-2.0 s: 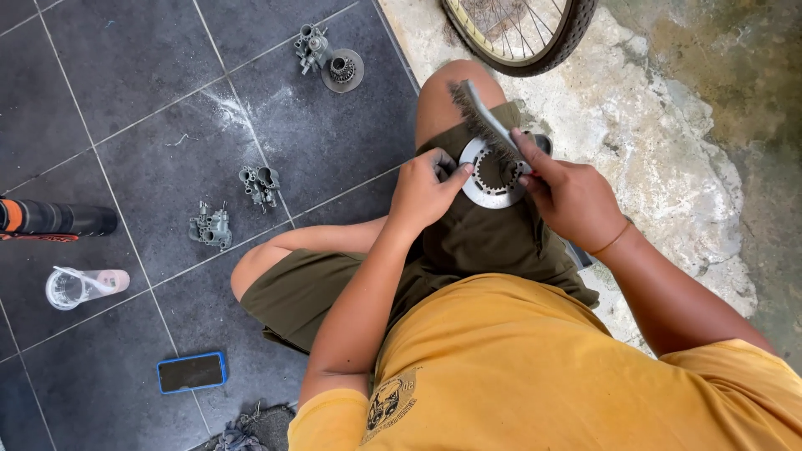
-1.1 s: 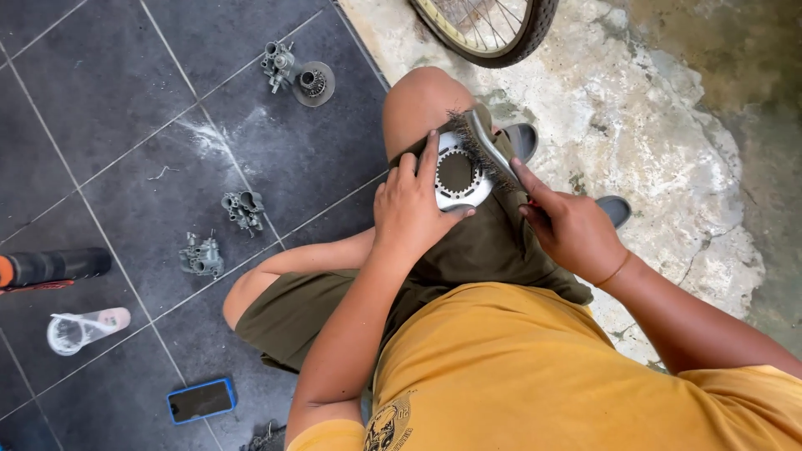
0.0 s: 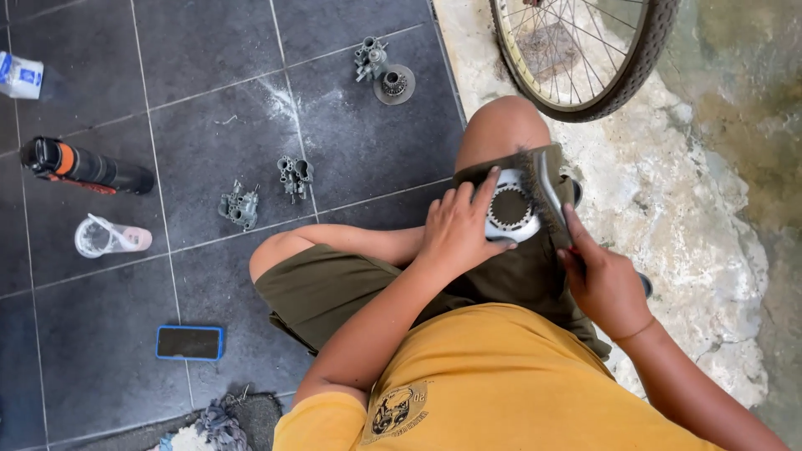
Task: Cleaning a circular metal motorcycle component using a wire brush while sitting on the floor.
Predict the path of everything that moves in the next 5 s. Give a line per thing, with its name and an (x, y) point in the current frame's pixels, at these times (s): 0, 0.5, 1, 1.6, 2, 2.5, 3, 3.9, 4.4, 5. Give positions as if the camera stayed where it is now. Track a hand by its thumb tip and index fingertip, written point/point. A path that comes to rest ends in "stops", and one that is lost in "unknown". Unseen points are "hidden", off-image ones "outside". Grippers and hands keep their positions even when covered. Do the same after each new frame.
wire brush with red handle: (551, 203) (548, 212) (561, 203) (542, 179) (557, 198) (555, 196) (558, 199) (542, 173) stops
right hand: (567, 257)/(567, 206) (558, 265)/(561, 219) (567, 257)/(574, 207) (552, 234)/(558, 182) (569, 255)/(573, 205) (563, 249)/(572, 201) (570, 257)/(573, 208) (564, 232)/(560, 184) (572, 232)/(566, 184) (571, 229)/(564, 184)

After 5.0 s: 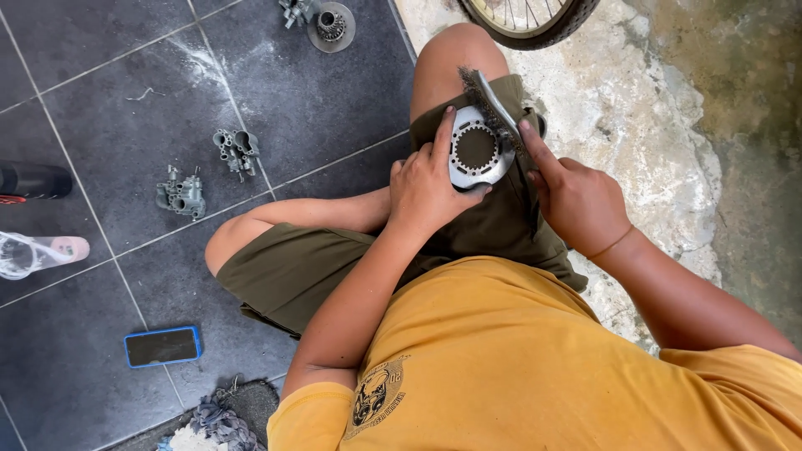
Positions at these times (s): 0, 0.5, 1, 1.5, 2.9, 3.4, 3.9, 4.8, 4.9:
wire brush with red handle: (500, 114) (516, 127) (520, 137) (513, 142) (497, 99) (497, 106) (492, 113) (511, 134) (515, 133)
right hand: (535, 174)/(522, 126) (542, 185)/(533, 135) (552, 199)/(542, 148) (548, 203)/(535, 154) (525, 158)/(515, 102) (530, 164)/(523, 112) (525, 171)/(518, 118) (536, 190)/(538, 138) (538, 193)/(538, 141)

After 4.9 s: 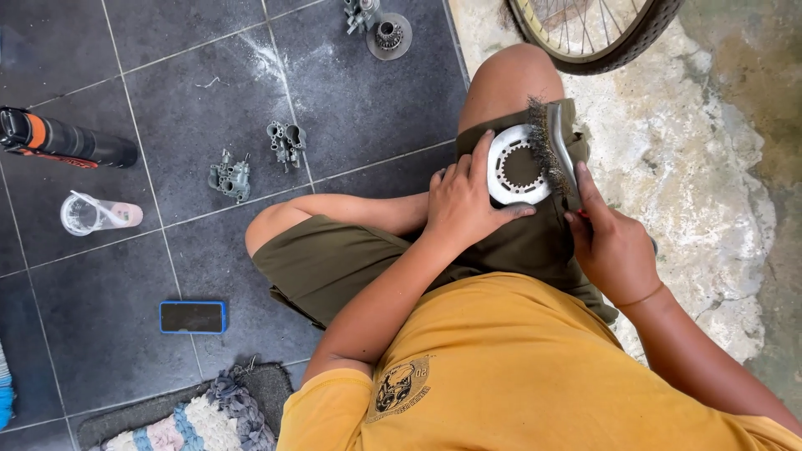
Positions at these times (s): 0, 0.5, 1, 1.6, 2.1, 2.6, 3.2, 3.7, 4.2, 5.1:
wire brush with red handle: (559, 155) (557, 154) (552, 145) (552, 148) (553, 127) (547, 129) (548, 132) (550, 145) (545, 132) (544, 129)
left hand: (530, 211)/(484, 131) (527, 206)/(490, 129) (525, 206)/(490, 126) (526, 209)/(493, 126) (523, 212)/(502, 125) stops
right hand: (575, 217)/(582, 165) (569, 214)/(575, 160) (570, 206)/(573, 152) (572, 208)/(577, 155) (573, 198)/(583, 142) (565, 192)/(571, 134) (564, 194)/(569, 137) (566, 207)/(572, 151) (561, 194)/(565, 137) (563, 192)/(565, 134)

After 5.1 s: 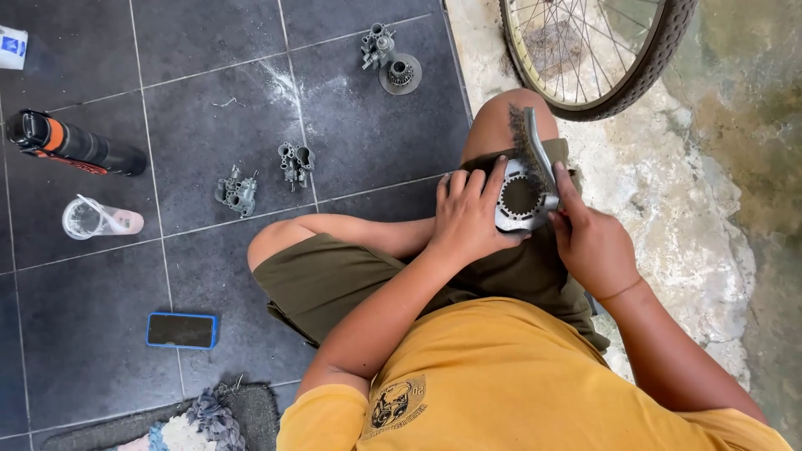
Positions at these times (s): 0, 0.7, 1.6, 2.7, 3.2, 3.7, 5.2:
wire brush with red handle: (538, 159) (543, 175) (546, 169) (542, 165) (551, 172) (547, 180) (542, 188)
left hand: (521, 231)/(503, 156) (522, 233)/(503, 157) (468, 180)/(419, 113) (519, 244)/(504, 162) (522, 243)/(509, 158) (517, 241)/(504, 160) (515, 241)/(503, 158)
right hand: (555, 218)/(557, 164) (561, 234)/(564, 182) (566, 229)/(571, 177) (556, 223)/(561, 167) (563, 232)/(569, 180) (565, 237)/(567, 184) (558, 244)/(562, 195)

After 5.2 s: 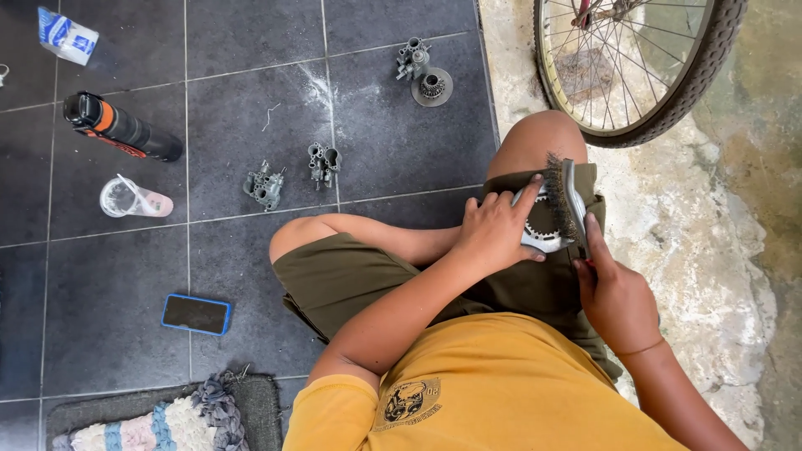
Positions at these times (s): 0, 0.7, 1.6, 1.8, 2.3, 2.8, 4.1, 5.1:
wire brush with red handle: (571, 208) (574, 180) (583, 184) (578, 202) (586, 203) (578, 206) (595, 202) (609, 192)
right hand: (582, 265)/(592, 217) (584, 237)/(595, 187) (590, 244)/(604, 192) (586, 259)/(600, 209) (594, 261)/(606, 209) (589, 265)/(599, 215) (590, 255)/(612, 206) (604, 250)/(626, 203)

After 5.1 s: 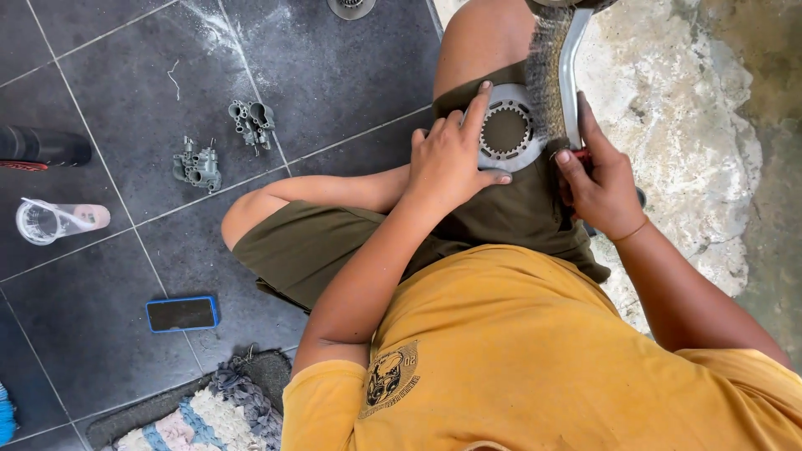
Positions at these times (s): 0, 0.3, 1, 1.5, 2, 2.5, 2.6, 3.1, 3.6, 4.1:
toothed circular metal plate: (505, 129) (505, 128) (557, 173) (578, 193) (569, 193) (575, 208) (576, 214) (600, 220) (553, 227) (483, 160)
wire brush with red handle: (561, 88) (559, 112) (736, 115) (731, 143) (533, 7) (735, 35) (771, 71) (717, 222) (693, 173) (633, 49)
left hand: (503, 181)/(483, 83) (503, 179)/(484, 82) (542, 213)/(547, 121) (561, 228)/(577, 147) (550, 229)/(555, 162) (558, 243)/(571, 157) (556, 249)/(582, 166) (570, 249)/(613, 170) (536, 254)/(564, 191) (491, 206)/(462, 116)
right hand: (566, 157)/(582, 96) (566, 174)/(582, 116) (682, 150)/(778, 108) (679, 169)/(779, 132) (544, 124)/(529, 19) (688, 123)/(739, 17) (740, 106)/outside (726, 189)/(725, 199) unknown

